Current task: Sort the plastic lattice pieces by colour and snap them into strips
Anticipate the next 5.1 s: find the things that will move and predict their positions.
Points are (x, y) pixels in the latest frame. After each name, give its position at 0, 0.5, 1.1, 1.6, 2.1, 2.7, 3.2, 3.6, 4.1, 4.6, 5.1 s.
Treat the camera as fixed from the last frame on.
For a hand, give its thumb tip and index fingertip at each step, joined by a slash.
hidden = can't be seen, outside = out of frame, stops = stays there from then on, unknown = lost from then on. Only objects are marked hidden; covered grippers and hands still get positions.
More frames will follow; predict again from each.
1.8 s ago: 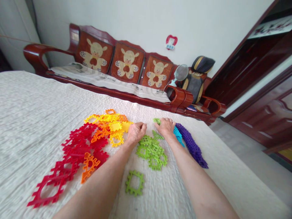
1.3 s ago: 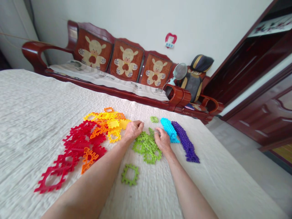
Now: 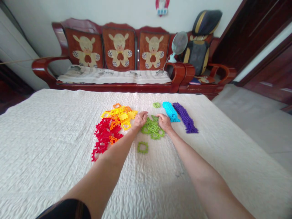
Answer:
green square lattice tile: hidden hidden (148, 117) (156, 112) (156, 111) (156, 103) stops
green open lattice frame: hidden hidden hidden (145, 122) (145, 122) (145, 122) (145, 122) (146, 122) (147, 124) (153, 112) (154, 115)
left hand: (146, 114)/(148, 113) (142, 112)/(145, 110) (140, 112)/(142, 109) (141, 112)/(143, 110) (141, 112)/(143, 110) (142, 112)/(144, 110) (139, 111)/(141, 109) stops
right hand: (160, 118)/(156, 116) (159, 117)/(157, 115) (151, 117)/(147, 116) (158, 113)/(158, 109) (153, 113)/(157, 109) (155, 104)/(159, 102) (151, 117)/(148, 113) (145, 124)/(142, 117) (148, 123)/(143, 120) (158, 113)/(155, 112) (154, 117)/(154, 115)

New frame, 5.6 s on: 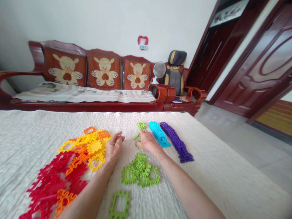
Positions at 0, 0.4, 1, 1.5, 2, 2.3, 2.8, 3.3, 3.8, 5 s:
green open lattice frame: (138, 139) (141, 126) (141, 126) (141, 127) (141, 127) (141, 127) hidden hidden hidden hidden
small green lattice square: hidden hidden hidden hidden (141, 146) (140, 144) (139, 127) (140, 126) (140, 124) (140, 127)
left hand: (121, 137)/(122, 133) (121, 137)/(122, 134) (121, 138)/(123, 134) (121, 138)/(123, 133) (122, 138)/(123, 134) (122, 138)/(124, 134) (122, 138)/(124, 134) (122, 138)/(125, 134) (123, 138)/(125, 134) (126, 139)/(129, 135)
right hand: (137, 142)/(138, 136) (140, 128)/(144, 122) (140, 129)/(143, 125) (140, 139)/(138, 138) (140, 150)/(140, 146) (139, 148)/(137, 145) (138, 129)/(138, 124) (139, 128)/(139, 123) (138, 124)/(141, 120) (141, 147)/(138, 144)

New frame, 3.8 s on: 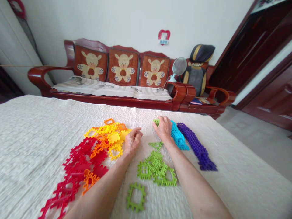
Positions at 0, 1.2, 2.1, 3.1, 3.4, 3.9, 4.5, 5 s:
solid green toothed tile: hidden hidden (161, 137) (159, 132) (158, 126) stops
left hand: (140, 134)/(142, 129) (143, 134)/(145, 132) (143, 136)/(147, 135) stops
right hand: (155, 122)/(158, 118) (157, 145)/(154, 142) (167, 138)/(165, 136) (158, 136)/(160, 129) (155, 128)/(160, 123) (156, 128)/(161, 124) (157, 145)/(157, 146) (157, 158)/(155, 158)

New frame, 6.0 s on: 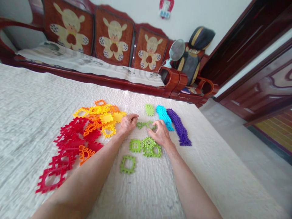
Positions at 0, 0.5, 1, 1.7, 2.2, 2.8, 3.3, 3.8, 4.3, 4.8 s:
green open lattice frame: (151, 127) (152, 125) (152, 113) (152, 112) (150, 112) (150, 112) (150, 112) (150, 112) (150, 112) hidden
green square grid tile: (149, 144) (149, 144) (149, 144) (149, 144) (149, 144) (148, 143) (153, 128) (151, 131) (151, 131) (151, 115)
right hand: (150, 129)/(153, 126) (151, 128)/(153, 124) (149, 114)/(153, 113) (152, 114)/(153, 114) (154, 120)/(153, 120) (152, 139)/(153, 139) (156, 127)/(156, 126) (150, 134)/(150, 131) (151, 134)/(151, 128) (148, 117)/(153, 113)

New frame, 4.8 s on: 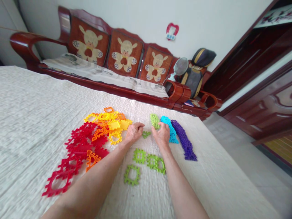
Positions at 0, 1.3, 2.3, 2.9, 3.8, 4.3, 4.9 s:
large green round-holed lattice frame: (159, 165) (159, 165) (159, 165) (161, 162) (157, 142) (156, 143) (159, 141)
right hand: (153, 126)/(158, 124) (154, 127)/(158, 124) (161, 159)/(160, 158) (161, 170)/(159, 155) (157, 143)/(156, 135) (154, 145)/(153, 137) (157, 143)/(159, 134)

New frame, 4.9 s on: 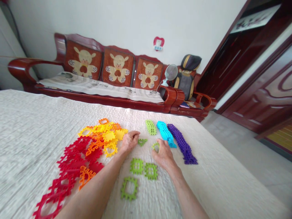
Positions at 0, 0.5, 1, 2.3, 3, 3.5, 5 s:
large green square lattice frame: (130, 188) (130, 188) (130, 188) (130, 182) (129, 184) (140, 162) (140, 161)
large green round-holed lattice frame: (156, 147) (153, 130) stops
green square-holed lattice tile: (137, 166) (137, 166) (137, 166) (134, 164) (136, 159) (143, 149) (148, 151)
green square-holed lattice tile: (151, 171) (151, 171) (151, 171) hidden hidden hidden (156, 150)
left hand: (137, 136)/(140, 134) (137, 136)/(140, 134) (137, 136)/(140, 134) (137, 135)/(140, 133) (143, 141)/(145, 138) (138, 139)/(142, 137) (146, 145)/(148, 145)
right hand: (154, 150)/(156, 140) (151, 132)/(155, 126) (154, 134)/(157, 126) (129, 192)/(129, 168) (126, 199)/(130, 165) (138, 170)/(140, 153) (158, 156)/(158, 148)

